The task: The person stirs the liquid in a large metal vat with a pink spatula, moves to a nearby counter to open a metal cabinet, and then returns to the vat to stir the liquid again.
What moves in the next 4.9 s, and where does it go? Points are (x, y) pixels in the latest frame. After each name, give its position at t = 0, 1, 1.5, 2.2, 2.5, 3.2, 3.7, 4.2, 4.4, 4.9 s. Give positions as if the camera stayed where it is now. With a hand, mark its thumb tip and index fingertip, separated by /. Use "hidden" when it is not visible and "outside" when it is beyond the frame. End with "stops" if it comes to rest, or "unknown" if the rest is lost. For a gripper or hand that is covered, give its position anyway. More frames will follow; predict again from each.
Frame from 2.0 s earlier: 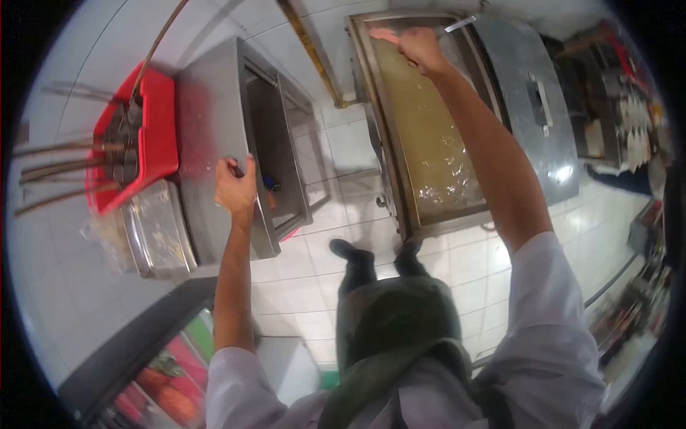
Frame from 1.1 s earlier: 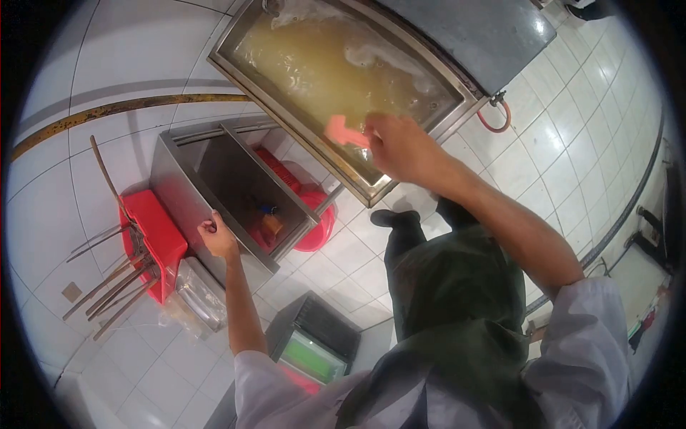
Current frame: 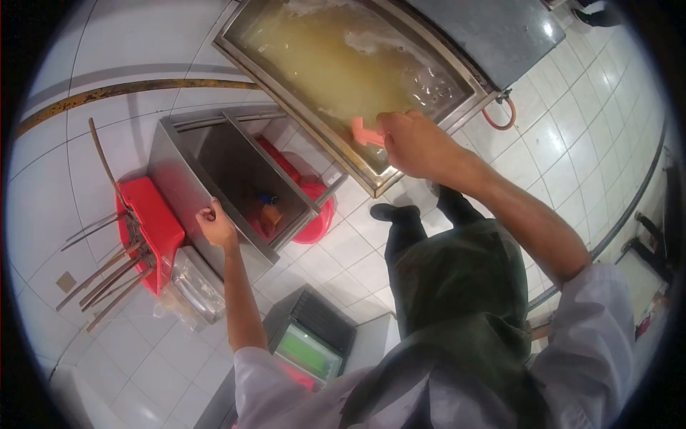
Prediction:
pink spatula: (369, 135) (369, 135) (374, 130) (234, 24) (216, 39) (231, 23) (244, 12) (232, 27) (237, 18) (235, 21)
right hand: (392, 132)/(385, 131) (401, 136)/(393, 134) (417, 133)/(408, 128) outside/(240, 5) (214, 22)/(216, 21) (227, 5)/(229, 5) outside (225, 2)/(226, 7) stops

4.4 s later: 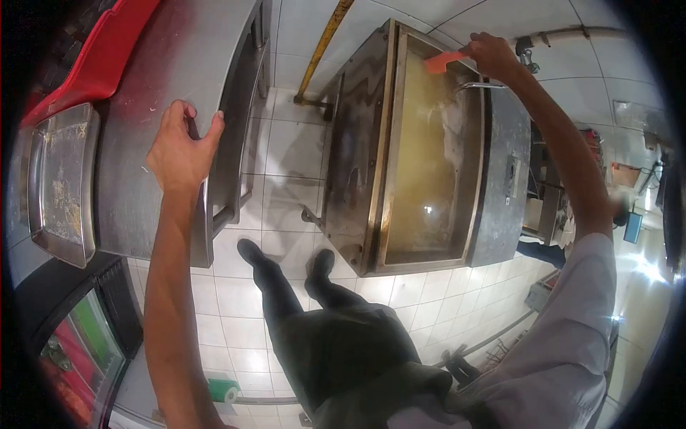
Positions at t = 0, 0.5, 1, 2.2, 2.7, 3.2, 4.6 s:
pink spatula: (446, 59) (445, 58) (431, 51) (452, 60) (446, 56) (439, 54) (461, 68)

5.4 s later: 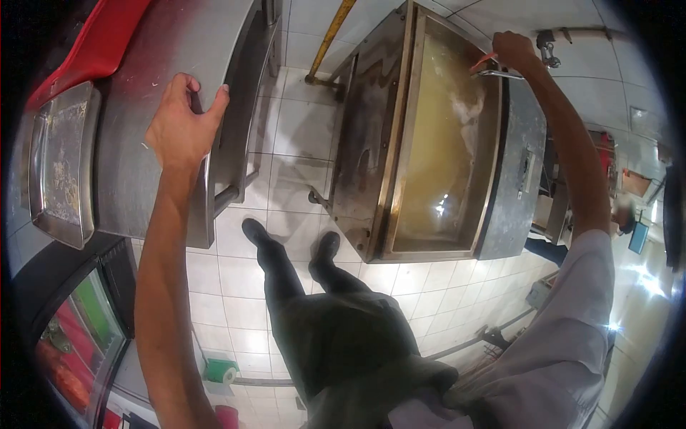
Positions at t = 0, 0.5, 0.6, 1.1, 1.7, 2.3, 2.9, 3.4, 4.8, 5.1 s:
pink spatula: (483, 60) (483, 55) (485, 59) (495, 52) (559, 129) (480, 62) (496, 90) (489, 146) (470, 233) (480, 197)
metal swivel faucet spout: (503, 74) (503, 74) (503, 74) (506, 75) (536, 102) (530, 105) stops
left hand: (223, 89)/(194, 92) (222, 89)/(194, 93) (224, 89)/(195, 92) (223, 88)/(194, 91) (224, 87)/(194, 92) (223, 88)/(194, 92) (221, 89)/(192, 94) (220, 88)/(191, 91) (206, 101)/(181, 98) (204, 103)/(180, 100)
right hand: (498, 45)/(499, 41) (503, 47)/(503, 41) (503, 48)/(503, 42) (522, 59)/(523, 57) (577, 107)/(575, 102) (510, 69)/(508, 66) (522, 90)/(521, 86) (523, 152)/(521, 150) (496, 247)/(495, 245) (508, 213)/(508, 212)

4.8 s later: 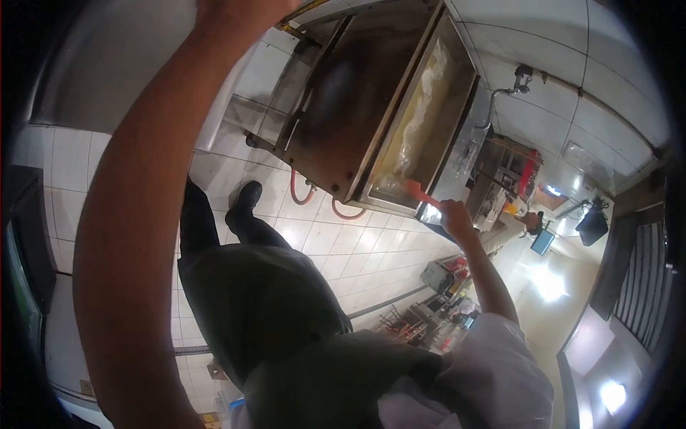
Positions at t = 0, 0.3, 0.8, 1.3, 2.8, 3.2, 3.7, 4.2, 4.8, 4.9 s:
pink spatula: (422, 195) (437, 166) (425, 189) (426, 192) (154, 222) (130, 114) (132, 124) (409, 227) (473, 70) (474, 72)
left hand: outside outside outside outside (261, 197)/(250, 183) (144, 324)/(146, 326) (154, 273)/(148, 271) (314, 66)/(318, 56) (303, 2)/outside (305, 2)/outside
right hand: (445, 210)/(443, 208) (460, 184)/(459, 184) (447, 204)/(446, 204) (448, 197)/(448, 199) (184, 243)/(182, 237) (143, 140)/(143, 131) (151, 149)/(148, 142) (429, 268)/(424, 257) (490, 74)/(493, 74) (491, 74)/(494, 75)

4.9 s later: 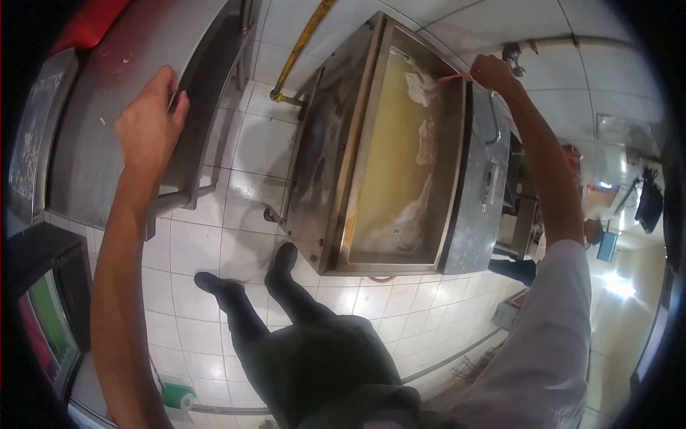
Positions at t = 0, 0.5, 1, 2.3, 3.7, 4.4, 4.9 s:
pink spatula: (453, 77) (455, 76) (458, 101) (453, 78) (462, 78) (456, 82) (446, 84)
right hand: (471, 71)/(477, 70) (477, 74)/(478, 73) (481, 96)/(482, 96) (478, 85)/(479, 86) (485, 86)/(484, 84) (481, 90)/(479, 85) (463, 89)/(462, 85)

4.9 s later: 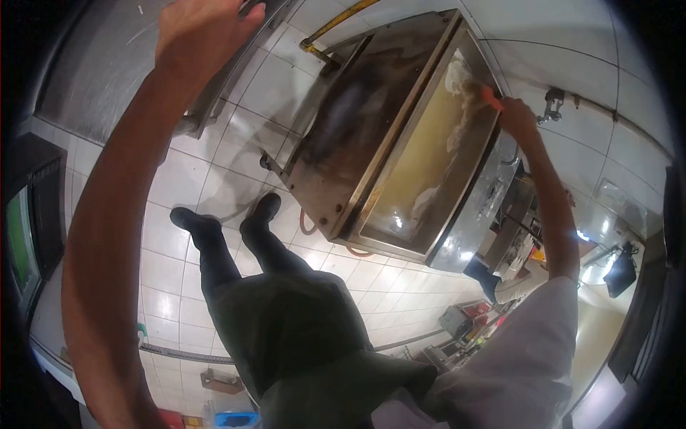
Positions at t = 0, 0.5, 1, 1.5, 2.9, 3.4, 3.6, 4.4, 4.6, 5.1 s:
pink spatula: (492, 100) (502, 95) (500, 104) (497, 105) (506, 87) (501, 99) (493, 119) (501, 123) (504, 102) (497, 110)
right hand: (505, 111)/(505, 106) (527, 110)/(518, 99) (521, 121)/(513, 112) (522, 117)/(514, 108) (538, 118)/(526, 99) (524, 121)/(519, 108) (514, 132)/(510, 126) (526, 141)/(523, 135) (527, 125)/(523, 117) (518, 130)/(517, 125)

